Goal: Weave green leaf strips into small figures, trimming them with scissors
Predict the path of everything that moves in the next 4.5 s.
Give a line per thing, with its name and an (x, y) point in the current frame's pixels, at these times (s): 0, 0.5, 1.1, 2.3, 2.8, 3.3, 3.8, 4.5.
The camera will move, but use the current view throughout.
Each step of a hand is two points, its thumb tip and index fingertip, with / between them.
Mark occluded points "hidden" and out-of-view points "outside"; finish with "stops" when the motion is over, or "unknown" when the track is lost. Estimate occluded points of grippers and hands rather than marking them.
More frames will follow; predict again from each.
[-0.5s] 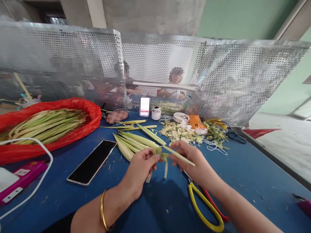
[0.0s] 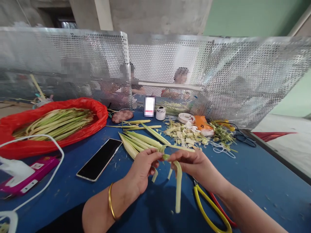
partly woven green leaf figure: (165, 156) (166, 157) (168, 158) (166, 156) (166, 156) (168, 157) (174, 169) (186, 191)
left hand: (166, 153)/(161, 155) (170, 158)/(165, 159) (172, 157)/(168, 160) (170, 160)/(167, 159) (168, 161)/(168, 162) (170, 163)/(169, 169) (171, 169)/(173, 176) (180, 194)/(184, 204)
right hand: (172, 164)/(168, 162) (179, 153)/(172, 158) (180, 146)/(175, 154) (173, 159)/(177, 171) (171, 159)/(175, 165) (175, 158)/(173, 163) (173, 157)/(173, 164) (184, 142)/(184, 149)

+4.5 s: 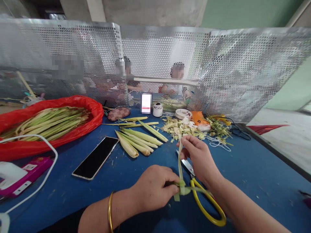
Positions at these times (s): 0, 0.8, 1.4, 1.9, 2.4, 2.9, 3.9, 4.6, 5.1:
partly woven green leaf figure: (182, 186) (176, 171) (168, 160) (172, 162) (160, 147) (159, 147) (162, 153) (162, 154) (168, 159)
left hand: (176, 189)/(180, 198) (183, 179)/(182, 181) (177, 162)/(173, 169) (176, 159)/(172, 174) (165, 151)/(169, 149) (162, 149)/(164, 149) (169, 152)/(168, 148) (170, 155)/(168, 157) (175, 160)/(170, 165)
right hand: (180, 137)/(181, 144) (188, 132)/(187, 137) (167, 150)/(172, 159) (174, 143)/(174, 149) (159, 163)/(159, 167) (160, 163)/(168, 176) (170, 148)/(169, 157) (171, 154)/(172, 160) (171, 152)/(175, 158)

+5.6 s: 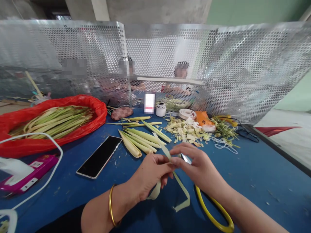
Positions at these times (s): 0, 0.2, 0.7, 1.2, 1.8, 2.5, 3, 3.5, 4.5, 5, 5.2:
partly woven green leaf figure: (171, 164) (174, 168) (176, 169) (178, 173) (178, 175) (173, 165) (175, 167) (167, 149) (166, 155) stops
left hand: (180, 164)/(174, 172) (181, 170)/(176, 178) (185, 168)/(177, 183) (187, 177)/(183, 190) (184, 176)/(185, 195) (173, 154)/(181, 168) (178, 158)/(183, 169) (173, 151)/(178, 149) (172, 152)/(170, 156) (172, 153)/(168, 160) (171, 152)/(168, 159)
right hand: (173, 154)/(172, 155) (170, 159)/(173, 163) (171, 154)/(175, 160) (171, 154)/(175, 160) (170, 156)/(175, 163) (176, 148)/(177, 160) (178, 146)/(180, 153) (168, 159)/(167, 165) (172, 156)/(174, 167) (177, 160)/(182, 172) (177, 158)/(181, 170)

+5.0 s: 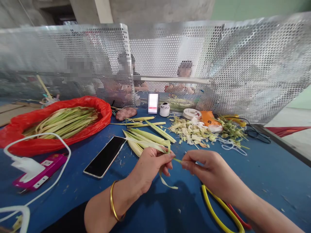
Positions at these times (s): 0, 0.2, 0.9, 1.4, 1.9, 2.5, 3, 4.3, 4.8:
partly woven green leaf figure: (170, 156) (170, 156) (179, 165) (180, 168) (183, 173) (182, 169) (176, 160) (172, 158) (175, 156)
left hand: (177, 153)/(173, 161) (177, 152)/(173, 160) (183, 163)/(185, 172) (184, 160)/(188, 174) (193, 174)/(189, 191) (185, 163)/(188, 173) (177, 151)/(176, 159) (179, 157)/(169, 156) (175, 150)/(179, 155)
right hand: (183, 161)/(189, 174) (183, 160)/(187, 171) (179, 152)/(184, 160) (188, 145)/(189, 151) (175, 159)/(180, 167) (185, 148)/(183, 149) (175, 158)/(178, 164) (177, 161)/(175, 167) (177, 154)/(178, 162)

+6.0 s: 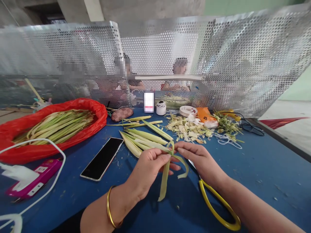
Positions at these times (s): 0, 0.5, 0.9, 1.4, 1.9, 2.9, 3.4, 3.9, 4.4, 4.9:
partly woven green leaf figure: (172, 153) (176, 158) (168, 151) (167, 151) (166, 154) (174, 161) (165, 147) (168, 150) (169, 158) (169, 148)
left hand: (173, 155)/(178, 156) (178, 160)/(183, 163) (171, 151)/(173, 149) (171, 152)/(171, 148) (170, 153)/(169, 150) (177, 161)/(179, 162) (168, 151)/(167, 144) (173, 156)/(174, 150) (168, 158)/(172, 154) (170, 148)/(171, 151)
right hand: (176, 149)/(172, 153) (176, 148)/(179, 156) (169, 160)/(172, 169) (172, 157)/(178, 167) (173, 154)/(177, 163) (176, 147)/(177, 147) (175, 150)/(172, 150) (177, 148)/(174, 143) (171, 156)/(171, 165) (173, 151)/(170, 151)

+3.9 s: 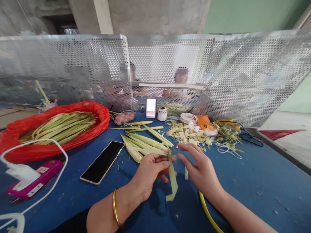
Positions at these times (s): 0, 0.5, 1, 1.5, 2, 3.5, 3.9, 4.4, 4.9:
partly woven green leaf figure: (170, 156) (170, 164) (171, 154) (166, 164) (174, 178) (168, 169) (170, 164) (172, 162) (164, 157)
left hand: (174, 163)/(175, 157) (169, 164)/(173, 160) (172, 154)/(172, 158) (172, 156)/(168, 169) (183, 175)/(177, 191) (174, 157)/(176, 163) (171, 156)/(173, 163) (172, 161)/(177, 160) (166, 154)/(165, 153)
right hand: (179, 154)/(175, 149) (172, 162)/(172, 171) (175, 157)/(171, 157) (172, 167)/(171, 173) (170, 169)/(176, 176) (176, 168)/(173, 171) (175, 159)/(178, 167) (175, 158)/(178, 165) (173, 165)/(169, 160)

